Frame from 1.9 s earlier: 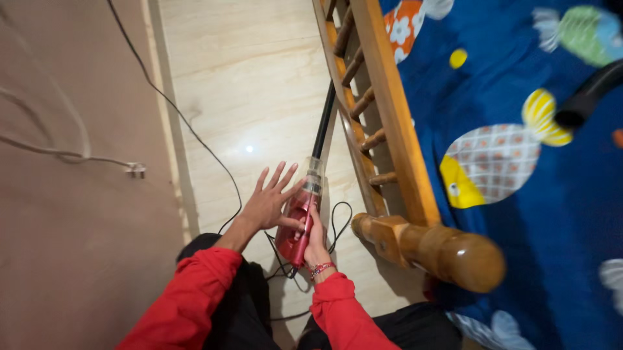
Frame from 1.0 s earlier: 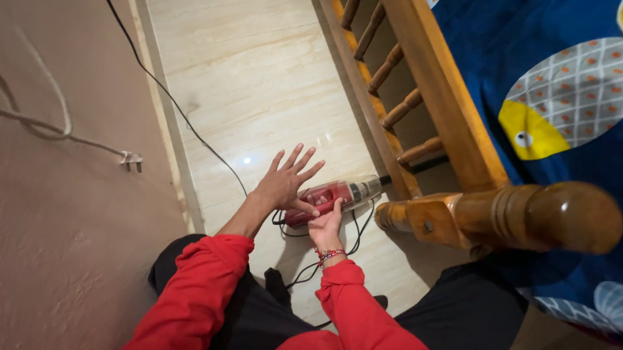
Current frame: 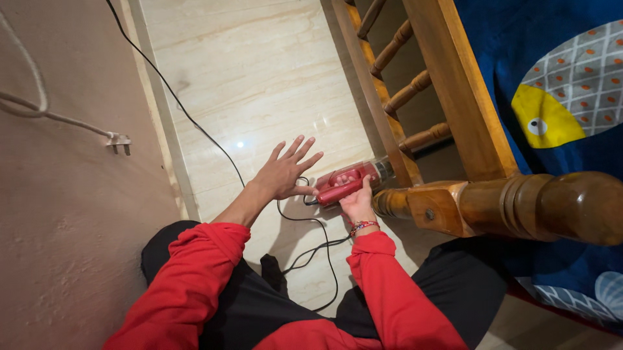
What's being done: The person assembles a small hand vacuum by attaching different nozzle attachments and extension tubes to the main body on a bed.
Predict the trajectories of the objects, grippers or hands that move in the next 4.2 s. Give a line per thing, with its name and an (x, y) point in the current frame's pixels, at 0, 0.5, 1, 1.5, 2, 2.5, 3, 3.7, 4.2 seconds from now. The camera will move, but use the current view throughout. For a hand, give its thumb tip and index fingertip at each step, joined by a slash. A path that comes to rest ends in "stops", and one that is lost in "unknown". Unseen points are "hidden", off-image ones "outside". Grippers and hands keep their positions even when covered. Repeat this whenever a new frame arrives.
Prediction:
red hand vacuum with black tube and floor nozzle: (356, 177) (318, 189) (310, 189) (308, 194) (321, 190) (318, 193) (313, 188) (304, 186) (320, 209)
left hand: (317, 197)/(320, 153) (320, 188)/(305, 180) (311, 192)/(298, 201) (311, 196)/(307, 213) (317, 190)/(318, 206) (319, 197)/(316, 212) (312, 190)/(308, 208) (303, 187)/(305, 200) (326, 214)/(330, 227)
right hand: (371, 176)/(351, 179) (309, 193)/(284, 187) (326, 185)/(288, 211) (314, 229)/(318, 182) (328, 212)/(333, 177) (329, 213)/(333, 179) (323, 205)/(325, 176) (316, 199)/(315, 172) (338, 221)/(328, 195)

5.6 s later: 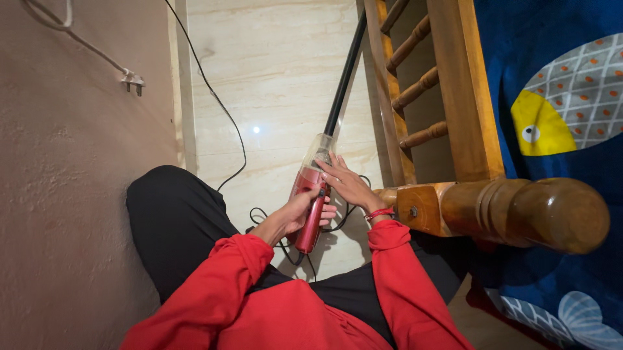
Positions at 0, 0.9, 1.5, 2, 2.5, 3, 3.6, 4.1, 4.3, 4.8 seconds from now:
red hand vacuum with black tube and floor nozzle: (311, 180) (330, 175) (316, 209) (327, 163) (310, 189) (319, 150) (308, 155) (320, 115) (326, 119) (316, 155)
left hand: (317, 185)/(329, 201) (339, 177)/(332, 200) (295, 221)/(346, 185) (297, 190)/(335, 145) (292, 187)/(336, 132) (294, 199)/(330, 141) (292, 193)/(323, 131) (290, 193)/(319, 129) (288, 190)/(317, 124) (292, 193)/(320, 129)
right hand: (326, 176)/(318, 160) (342, 177)/(327, 188) (334, 203)/(321, 224) (344, 149)/(333, 169) (326, 186)/(314, 207) (335, 139)/(323, 154) (325, 148)/(315, 163) (337, 108)/(323, 118) (343, 113)/(330, 125) (331, 156)/(319, 163)

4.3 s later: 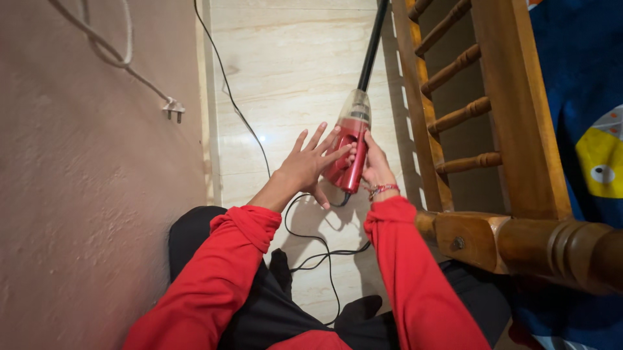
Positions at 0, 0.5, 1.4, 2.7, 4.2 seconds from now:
red hand vacuum with black tube and floor nozzle: (351, 136) (343, 174) (338, 185) (325, 192) (328, 191)
right hand: (369, 131)/(356, 143) (360, 175)/(346, 182) (353, 184)/(339, 190) (341, 195)/(328, 208) (335, 195)/(320, 201)

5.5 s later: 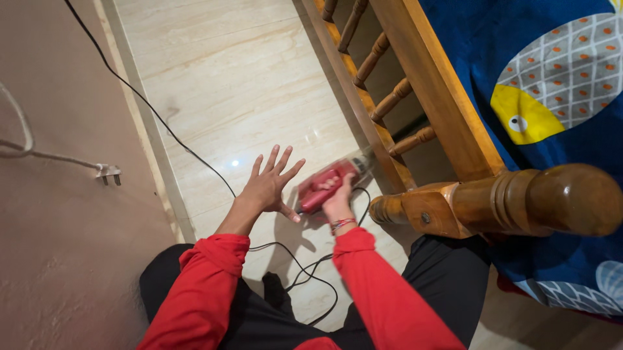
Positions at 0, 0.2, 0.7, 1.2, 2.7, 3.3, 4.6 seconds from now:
red hand vacuum with black tube and floor nozzle: (334, 179) (347, 185) (334, 229) (325, 323) (338, 289) (324, 242) (295, 45)
left hand: (294, 227)/(302, 160) (297, 225)/(304, 159) (330, 283)/(316, 204) outside/(324, 243) outside/(292, 280) outside/(254, 255) (298, 131)/(259, 40)
right hand: (356, 174)/(338, 181) (369, 176)/(353, 184) (353, 233)/(336, 248) (333, 334)/outside (356, 275)/(345, 323) (345, 221)/(333, 261) (308, 27)/(305, 57)

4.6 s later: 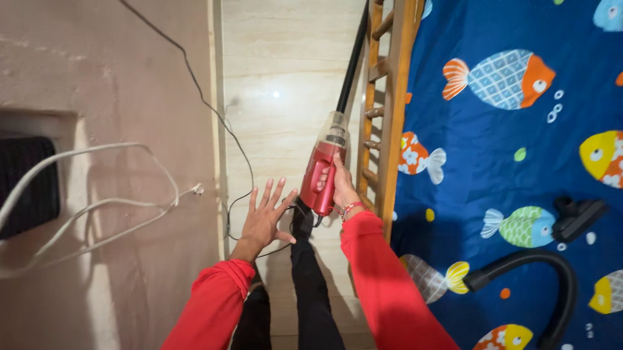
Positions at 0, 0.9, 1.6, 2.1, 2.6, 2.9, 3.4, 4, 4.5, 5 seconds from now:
red hand vacuum with black tube and floor nozzle: (325, 160) (315, 241) (310, 329) (310, 284) (347, 268) (365, 288) (408, 343) (476, 330) (481, 319) (487, 326)
left hand: (292, 245)/(295, 189) (284, 322)/(286, 258) outside outside/(222, 319) (278, 328)/(253, 281) (293, 312)/(275, 262) (320, 284)/(320, 229) (353, 321)/(346, 266) (387, 332)/(380, 274) (414, 320)/(414, 264)
right hand: (339, 152)/(327, 171) (330, 235)/(322, 257) (317, 316)/(321, 342) (313, 262)/(315, 290) (354, 256)/(359, 284) (379, 284)/(372, 307) outside outside (503, 344)/outside outside

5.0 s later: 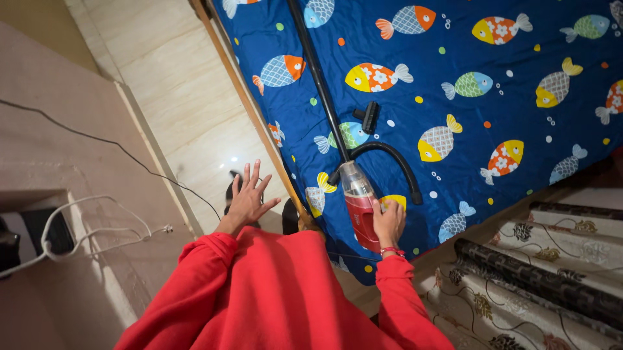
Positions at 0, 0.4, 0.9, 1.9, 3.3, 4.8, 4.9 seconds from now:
left hand: (279, 200)/(269, 174) (268, 178)/(264, 150) (211, 120)/(208, 90) (221, 17)/outside outside outside outside
right hand: (375, 202)/(387, 202) (330, 180)/(339, 170) (259, 118)/(270, 108) (271, 19)/(281, 11) outside outside outside

